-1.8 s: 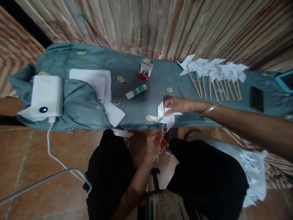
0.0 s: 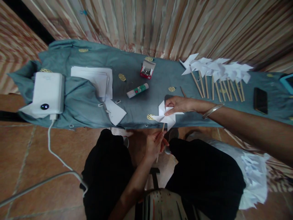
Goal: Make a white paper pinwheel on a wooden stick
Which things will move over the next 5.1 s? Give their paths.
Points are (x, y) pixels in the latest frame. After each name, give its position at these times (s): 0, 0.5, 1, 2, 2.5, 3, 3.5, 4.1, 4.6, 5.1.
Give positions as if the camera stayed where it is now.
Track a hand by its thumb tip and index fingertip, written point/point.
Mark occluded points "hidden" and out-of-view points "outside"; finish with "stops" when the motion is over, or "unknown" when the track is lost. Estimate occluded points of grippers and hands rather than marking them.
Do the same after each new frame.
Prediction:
white paper pinwheel on wooden stick: (165, 116) (168, 113) (200, 81) (198, 96) (198, 95) (197, 94) (192, 89) (198, 85) (195, 86) (195, 86)
left hand: (167, 130)/(169, 134) (168, 130)/(170, 131) (193, 107)/(193, 107) (186, 112)/(189, 110) (186, 112)/(189, 111) (187, 112)/(190, 115) (185, 108)/(186, 112) (184, 112)/(185, 110) (182, 111)/(182, 110) (181, 111)/(182, 109)
right hand: (165, 117)/(166, 112) (181, 109)/(176, 106) (221, 85)/(194, 86) (205, 92)/(202, 94) (205, 92)/(204, 92) (205, 91)/(204, 92) (194, 98)/(191, 93) (202, 92)/(201, 88) (211, 88)/(209, 85) (206, 91)/(206, 89)

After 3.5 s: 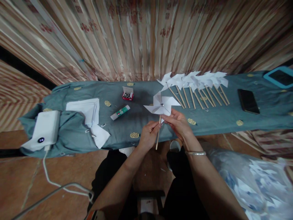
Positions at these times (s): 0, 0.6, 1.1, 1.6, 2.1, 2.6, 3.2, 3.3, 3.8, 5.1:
white paper pinwheel on wooden stick: (162, 107) (166, 103) (164, 104) (164, 104) (164, 104) (163, 103) (160, 102) (161, 102) (161, 101) (172, 111)
left hand: (161, 124)/(164, 128) (161, 128)/(163, 126) (159, 128)/(160, 126) (158, 127)/(160, 125) (158, 127)/(159, 125) (157, 127)/(158, 125) (157, 126)/(157, 123) (157, 126)/(158, 123) (158, 125)/(158, 123) (162, 133)/(163, 130)
right hand: (161, 116)/(163, 110) (167, 110)/(169, 105) (174, 105)/(177, 101) (171, 108)/(174, 105) (165, 111)/(167, 106) (177, 103)/(175, 106) (170, 108)/(170, 110) (169, 109)/(169, 111) (165, 111)/(165, 113) (183, 100)/(182, 98)

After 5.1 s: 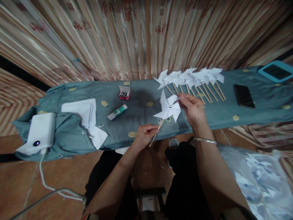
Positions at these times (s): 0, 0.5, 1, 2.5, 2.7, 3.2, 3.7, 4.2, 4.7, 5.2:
white paper pinwheel on wooden stick: (169, 108) (168, 107) (164, 104) (160, 100) (160, 101) (160, 101) (168, 105) (168, 105) (165, 103) (163, 102)
left hand: (159, 131)/(161, 128) (158, 130)/(160, 128) (157, 127)/(158, 125) (157, 124)/(157, 122) (156, 124)/(157, 122) (157, 124)/(158, 122) (161, 128)/(161, 126) (160, 128)/(160, 125) (159, 126)/(159, 124) (159, 126)/(159, 123)
right hand: (179, 97)/(179, 95) (180, 98)/(181, 101) (176, 101)/(178, 103) (160, 110)/(163, 114) (158, 110)/(162, 115) (157, 113)/(160, 119) (184, 99)/(182, 102) (177, 102)/(178, 104) (173, 105)/(174, 106) (169, 107)/(170, 107)

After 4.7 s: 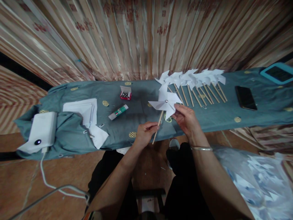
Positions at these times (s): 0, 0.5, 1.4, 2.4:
white paper pinwheel on wooden stick: (166, 103) (164, 102) (161, 99) (163, 72)
left hand: (160, 127)/(160, 125) (160, 126)/(160, 124) (160, 123)/(160, 120) (157, 124)/(155, 118)
right hand: (174, 106)/(175, 107) (170, 108)/(171, 108) (156, 114)/(157, 115) (163, 91)/(165, 94)

